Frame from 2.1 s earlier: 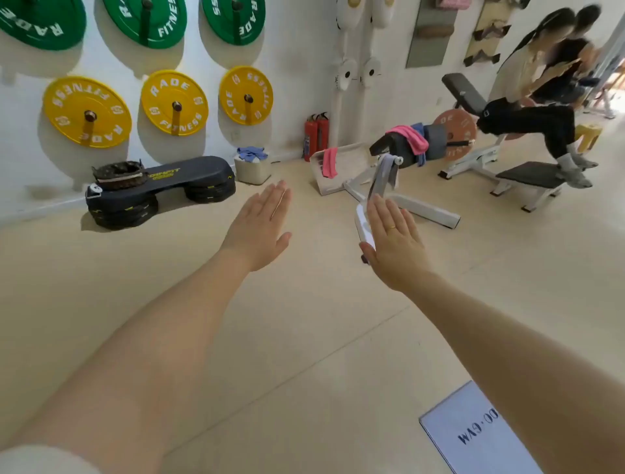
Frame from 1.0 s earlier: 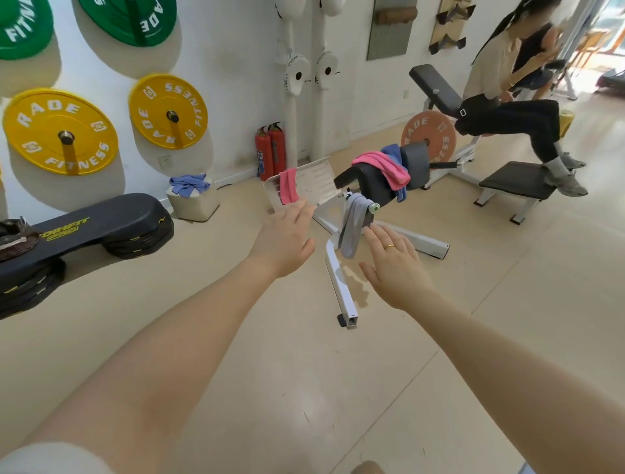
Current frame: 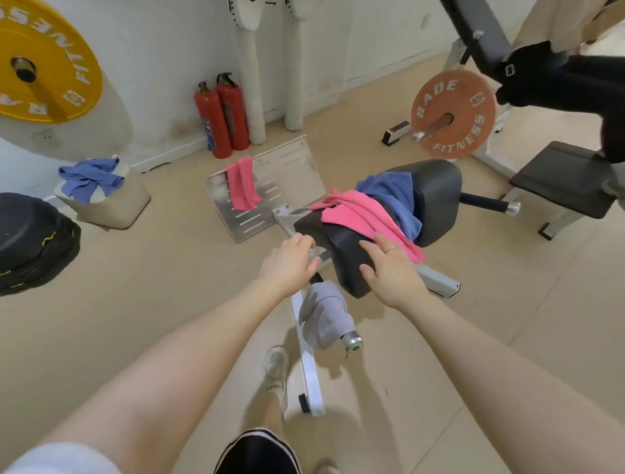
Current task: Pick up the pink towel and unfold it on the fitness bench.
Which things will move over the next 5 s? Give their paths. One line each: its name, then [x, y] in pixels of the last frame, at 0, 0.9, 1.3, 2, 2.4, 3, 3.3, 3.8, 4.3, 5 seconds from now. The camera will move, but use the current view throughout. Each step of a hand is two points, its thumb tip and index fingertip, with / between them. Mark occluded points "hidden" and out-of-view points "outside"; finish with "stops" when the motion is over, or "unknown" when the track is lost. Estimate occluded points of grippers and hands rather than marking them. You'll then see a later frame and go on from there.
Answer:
pink towel: [365, 218] [310, 208] [198, 257] outside outside outside outside outside outside outside
left hand: [317, 255]/[310, 243] [288, 189]/[296, 180] [200, 211]/[210, 218] outside outside outside outside outside outside outside
right hand: [363, 262]/[362, 237] [311, 201]/[311, 187] [218, 232]/[202, 214] outside outside outside outside outside outside outside

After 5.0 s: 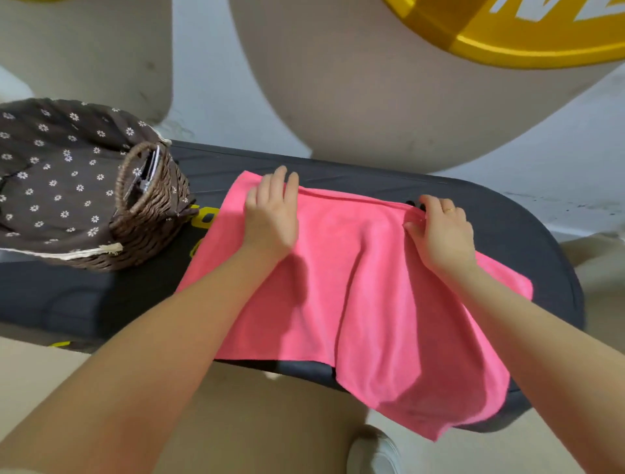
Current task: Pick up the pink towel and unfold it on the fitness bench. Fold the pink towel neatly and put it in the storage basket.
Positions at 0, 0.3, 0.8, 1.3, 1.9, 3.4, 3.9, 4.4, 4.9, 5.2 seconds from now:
pink towel: [353, 298] [342, 297] [356, 292] [354, 287] [363, 298] [299, 295] [318, 305] [305, 308] [324, 312] [355, 316]
left hand: [285, 218]/[289, 194] [398, 260]/[393, 223] [436, 269]/[427, 222] [415, 297]/[408, 249] [364, 293]/[354, 249] [176, 285]/[176, 277] [168, 308]/[149, 322] [151, 319]/[144, 325] [171, 315]/[158, 317] [260, 317]/[247, 319]
right hand: [412, 221]/[422, 203] [511, 270]/[526, 255] [591, 232]/[587, 231] [549, 360]/[546, 381] [508, 313]/[513, 304] [227, 156]/[218, 158] [239, 203]/[232, 192] [212, 211]/[194, 201] [237, 181]/[229, 180] [289, 174]/[290, 186]

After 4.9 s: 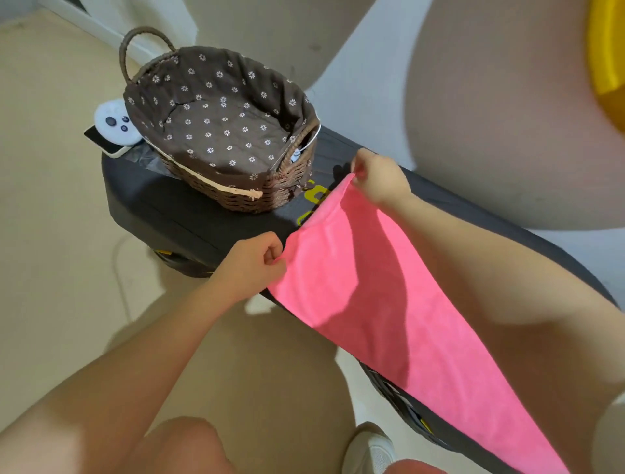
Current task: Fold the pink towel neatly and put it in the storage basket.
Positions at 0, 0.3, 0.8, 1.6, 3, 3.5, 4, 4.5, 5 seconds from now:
pink towel: [405, 313] [448, 327] [529, 364] [542, 370] [510, 370] [474, 322] [466, 300] [494, 308] [500, 314]
left hand: [279, 264]/[275, 262] [360, 296]/[362, 293] [523, 411]/[544, 418] outside [492, 268]/[479, 259] [444, 201]/[439, 204] [440, 187]/[430, 158] [452, 339]/[431, 326] [414, 345]/[408, 341]
right hand: [365, 175]/[356, 171] [432, 189]/[425, 198] [620, 308]/[604, 265] outside [616, 333]/outside [583, 278]/[580, 281] [594, 246]/[603, 240] [579, 369]/[579, 379] [575, 390]/[573, 398]

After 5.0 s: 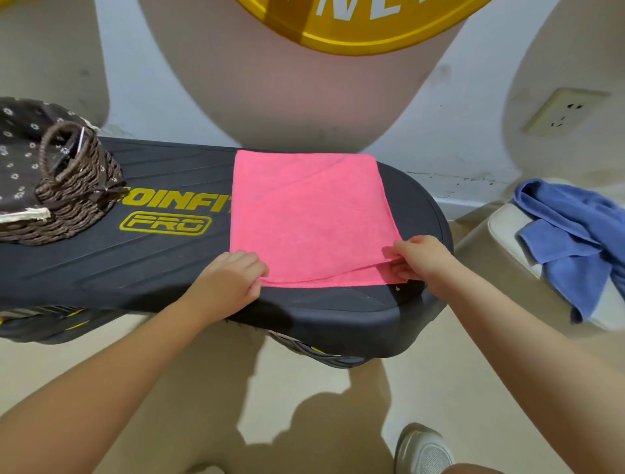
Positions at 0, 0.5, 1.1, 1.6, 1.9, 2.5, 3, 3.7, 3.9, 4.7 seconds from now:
pink towel: [311, 219] [317, 230] [315, 229] [316, 229] [314, 225] [315, 255] [312, 237] [304, 232] stops
left hand: [254, 280]/[255, 280] [256, 303]/[251, 305] [242, 311]/[235, 310] [238, 293]/[249, 291] [241, 281]/[240, 286] [223, 270]/[224, 278] [225, 200]/[226, 218] [266, 210]/[264, 193] [289, 244]/[277, 225] [359, 236]/[349, 195]
right hand: [392, 250]/[392, 257] [407, 283]/[424, 282] [361, 300]/[364, 277] [405, 287]/[407, 285] [405, 274]/[403, 265] [411, 249]/[416, 259] [382, 191]/[380, 203] [326, 199]/[330, 182] [297, 229]/[291, 205] [390, 214]/[395, 213]

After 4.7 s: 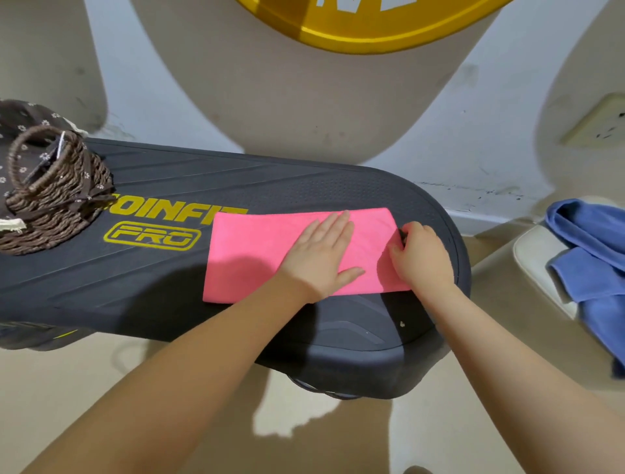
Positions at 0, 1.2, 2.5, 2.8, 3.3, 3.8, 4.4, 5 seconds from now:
pink towel: [303, 254] [265, 251] [293, 249] [308, 243] [314, 241] [308, 243] [311, 246] [304, 242]
left hand: [361, 260]/[352, 213] [278, 240]/[287, 223] [274, 228]/[271, 180] [326, 240]/[319, 199] [321, 256]/[313, 230] [335, 291]/[297, 205] [336, 286]/[298, 211] [286, 224]/[286, 219]
right hand: [398, 235]/[404, 233] [280, 247]/[286, 231] [308, 234]/[302, 228] [342, 254]/[330, 237] [322, 233]/[334, 239] [306, 277]/[307, 250] [318, 228]/[340, 196] [292, 249]/[291, 233]

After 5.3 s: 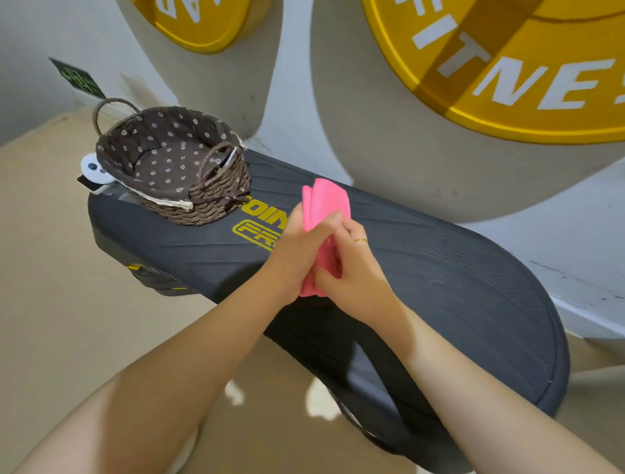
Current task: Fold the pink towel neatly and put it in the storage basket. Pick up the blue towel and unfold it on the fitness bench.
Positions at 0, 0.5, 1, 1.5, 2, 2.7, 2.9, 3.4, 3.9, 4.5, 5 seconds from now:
pink towel: [324, 233] [159, 145] [137, 116] [129, 138] [142, 136] [137, 145] [137, 145] hidden hidden hidden hidden
left hand: [342, 214]/[336, 207] [152, 121]/[162, 113] [111, 104]/[121, 79] [126, 146]/[136, 143] [135, 150]/[142, 152] [173, 136]/[187, 122] [216, 146]/[239, 144] [507, 342]/[530, 331] outside outside outside
right hand: [316, 266]/[310, 239] [172, 140]/[182, 102] [177, 116]/[163, 109] [168, 149]/[166, 135] [153, 172]/[148, 141] [189, 125]/[195, 118] [256, 163]/[262, 154] [573, 386]/[566, 360] outside outside outside

